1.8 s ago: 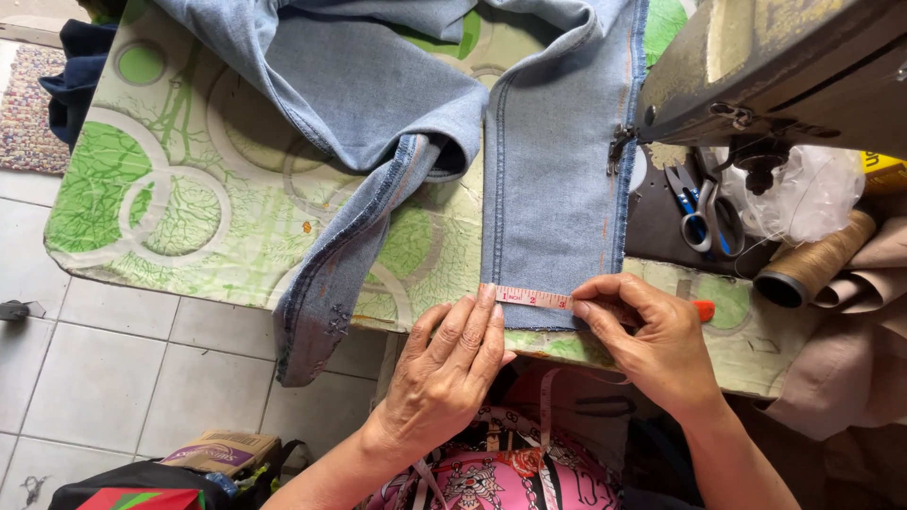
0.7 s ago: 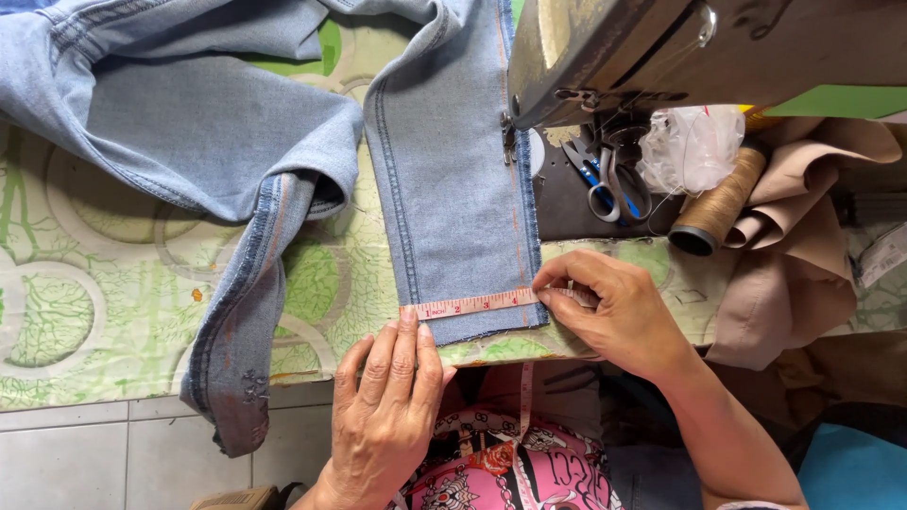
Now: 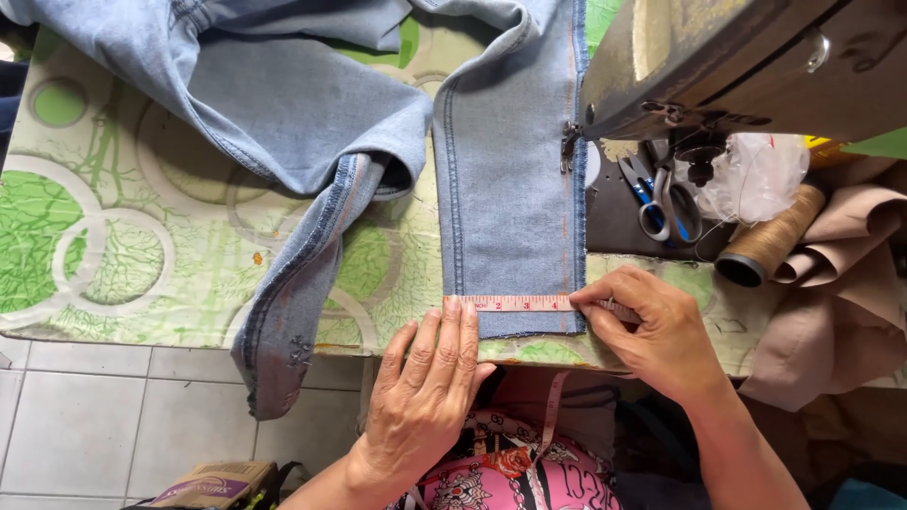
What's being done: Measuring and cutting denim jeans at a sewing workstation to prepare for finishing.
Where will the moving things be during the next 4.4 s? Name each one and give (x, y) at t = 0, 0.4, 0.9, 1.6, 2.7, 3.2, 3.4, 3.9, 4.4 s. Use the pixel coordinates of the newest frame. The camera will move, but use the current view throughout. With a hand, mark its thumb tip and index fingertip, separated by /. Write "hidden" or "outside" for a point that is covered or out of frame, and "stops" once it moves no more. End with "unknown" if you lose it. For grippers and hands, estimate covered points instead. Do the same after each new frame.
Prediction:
light blue denim jeans: (364, 113) (364, 113) (364, 113) (364, 113) (364, 113) (361, 92) stops
pink measuring tape: (517, 302) (518, 301) (517, 302) (518, 300) (528, 307) (493, 354) stops
left hand: (495, 365)/(471, 310) (492, 366)/(471, 311) (502, 361)/(476, 306) (509, 354)/(484, 303) (512, 335)/(488, 313) (554, 302)/(570, 255) (531, 313)/(564, 285) (480, 369)/(550, 266) (545, 238)/(557, 218)
right hand: (587, 307)/(573, 305) (587, 305)/(573, 302) (590, 305)/(574, 303) (591, 303)/(576, 301) (588, 330)/(571, 318) (584, 302)/(579, 264) (583, 318)/(577, 289) (604, 294)/(577, 271) (606, 247)/(577, 232)

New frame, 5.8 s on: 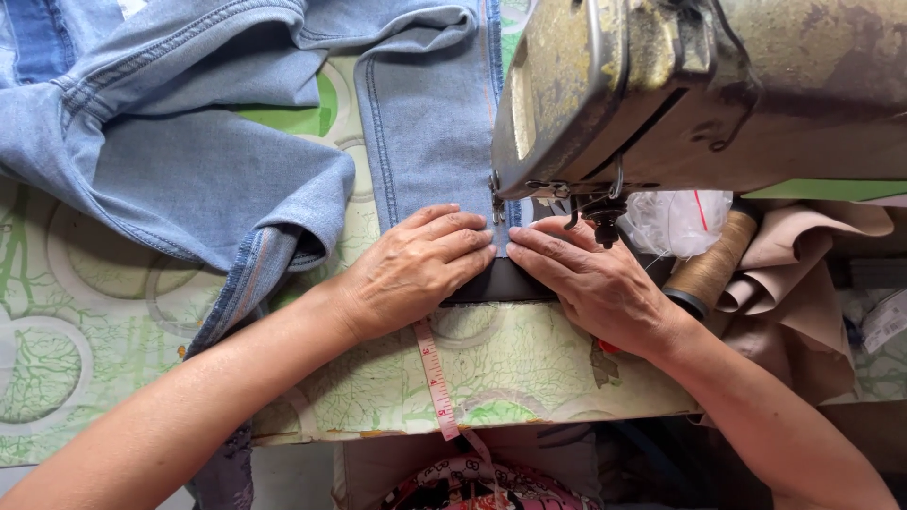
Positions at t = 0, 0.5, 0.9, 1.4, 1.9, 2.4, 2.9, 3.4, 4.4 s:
light blue denim jeans: (283, 156) (281, 154) (270, 153) (249, 156) (217, 165) (207, 148) (156, 142) (114, 256) (111, 330)
left hand: (482, 260)/(488, 255) (471, 248)/(489, 242) (472, 228)/(489, 223) (478, 218)/(481, 211) (476, 193)/(488, 184) (466, 176)/(450, 159) (327, 187)/(306, 178) (409, 470)/(403, 459) (425, 498)/(413, 503)
right hand: (550, 265)/(516, 257) (551, 258)/(513, 247) (544, 244)/(509, 224) (541, 237)/(522, 215) (568, 246)/(568, 229) (512, 261)/(520, 217) (543, 283)/(535, 249) (595, 231)/(576, 233) (464, 479)/(462, 457)

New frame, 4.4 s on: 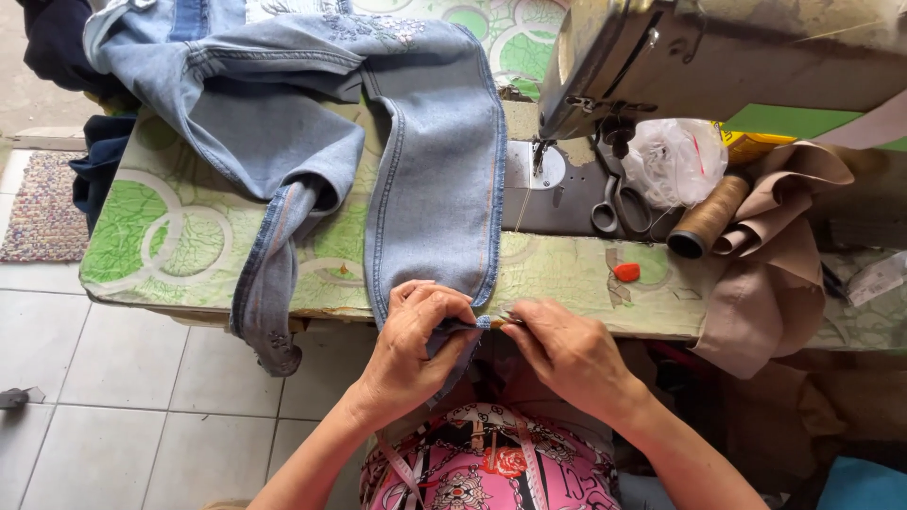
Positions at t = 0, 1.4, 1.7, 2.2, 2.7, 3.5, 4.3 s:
light blue denim jeans: (312, 142) (343, 138) (341, 142) (341, 151) (341, 151) (405, 160) (407, 160)
blue thread snips: (499, 320) (595, 211) stops
large dark fabric scissors: (616, 195) (616, 195) (616, 195) (624, 192) (660, 287) (626, 408) (600, 376)
left hand: (476, 332)/(469, 323) (485, 177)/(460, 127) (482, 184)/(461, 159) (504, 242)/(478, 178) (505, 253)/(489, 190) (520, 277)/(527, 214) (522, 278)/(523, 209)
right hand: (505, 328)/(504, 313) (535, 324)/(517, 314) (606, 231)/(607, 215) (625, 206)/(636, 196) (655, 309)/(660, 312) (645, 469)/(682, 495) (608, 431)/(617, 451)

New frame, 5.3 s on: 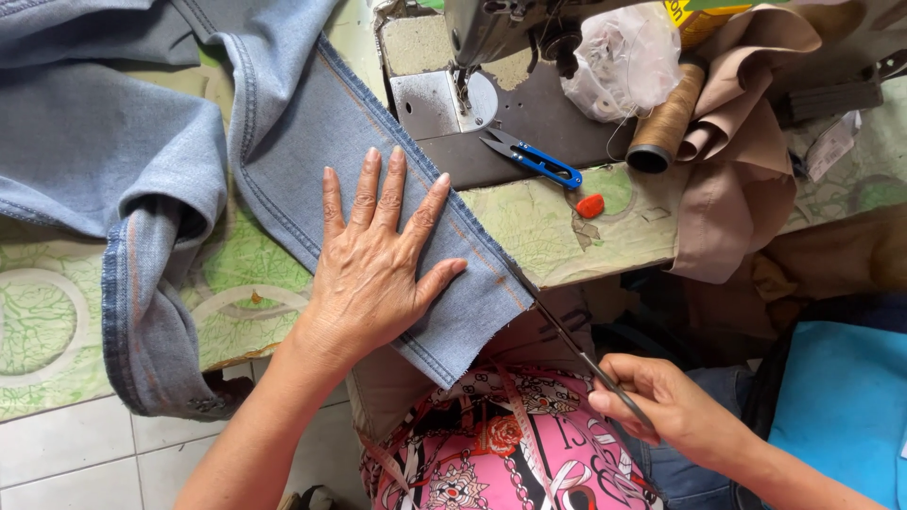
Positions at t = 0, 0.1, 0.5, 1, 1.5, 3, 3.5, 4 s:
light blue denim jeans: (269, 156) (269, 158) (265, 156) (259, 151) (257, 152) (193, 153) stops
large dark fabric scissors: (584, 357) (580, 349) (568, 338) (556, 324) (564, 343) (558, 345) (567, 338) (559, 330)
left hand: (465, 263)/(446, 178) (466, 264)/(440, 175) (467, 264)/(421, 168) (470, 269)/(421, 170) (484, 294)/(432, 195) (423, 234)/(396, 143) (444, 259)/(417, 170) (444, 258)/(416, 169)
right hand: (589, 397)/(617, 409) (584, 382)/(609, 400) (570, 381)/(603, 390) (557, 357)/(591, 368) (568, 383)/(601, 393) (562, 376)/(595, 385) (569, 368)/(602, 376) (562, 362)/(602, 369)

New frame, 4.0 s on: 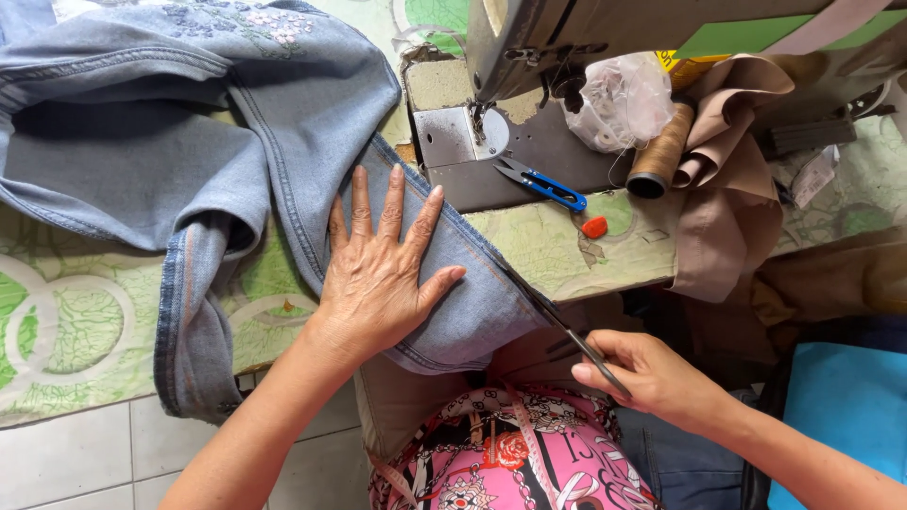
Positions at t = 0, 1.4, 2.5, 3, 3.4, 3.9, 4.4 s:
light blue denim jeans: (252, 170) (251, 168) (243, 162) (238, 149) (238, 153) (242, 156) (209, 137)
large dark fabric scissors: (571, 334) (531, 291) (513, 279) (507, 264) (508, 261) (530, 247) (628, 225)
left hand: (463, 270)/(439, 190) (462, 271)/(412, 180) (461, 270)/(400, 182) (460, 270)/(398, 181) (458, 270)/(397, 182) (458, 270)/(419, 185) (422, 159)/(391, 89)
right hand: (573, 371)/(610, 378) (530, 326)/(575, 335) (518, 314)/(561, 325) (503, 298)/(551, 305) (494, 291)/(533, 305) (510, 272)/(544, 292) (615, 235)/(618, 214)

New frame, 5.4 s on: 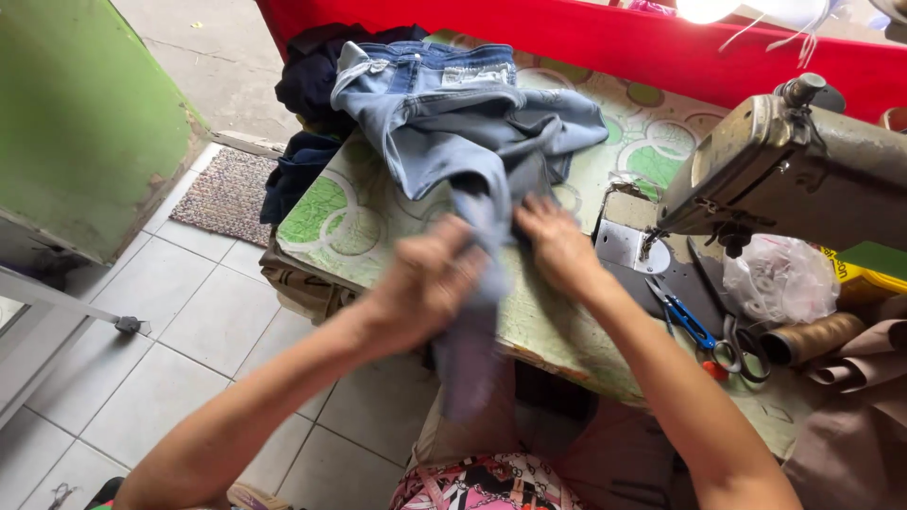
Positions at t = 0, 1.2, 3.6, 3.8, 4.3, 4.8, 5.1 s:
light blue denim jeans: (468, 149) (489, 179) (373, 240) (452, 265) (522, 327) (526, 324) (526, 316)
blue thread snips: (685, 317) (685, 317) (685, 317) (685, 317) (685, 317) (678, 286) (711, 289)
large dark fabric scissors: (727, 326) (727, 326) (727, 326) (727, 326) (727, 326) (726, 299) (734, 320)
right hand: (539, 230)/(517, 206) (577, 332)/(572, 286) (386, 414)/(366, 407) (505, 417)/(489, 402) (613, 480)/(603, 458) (684, 315)/(659, 281) (603, 312)/(611, 289)

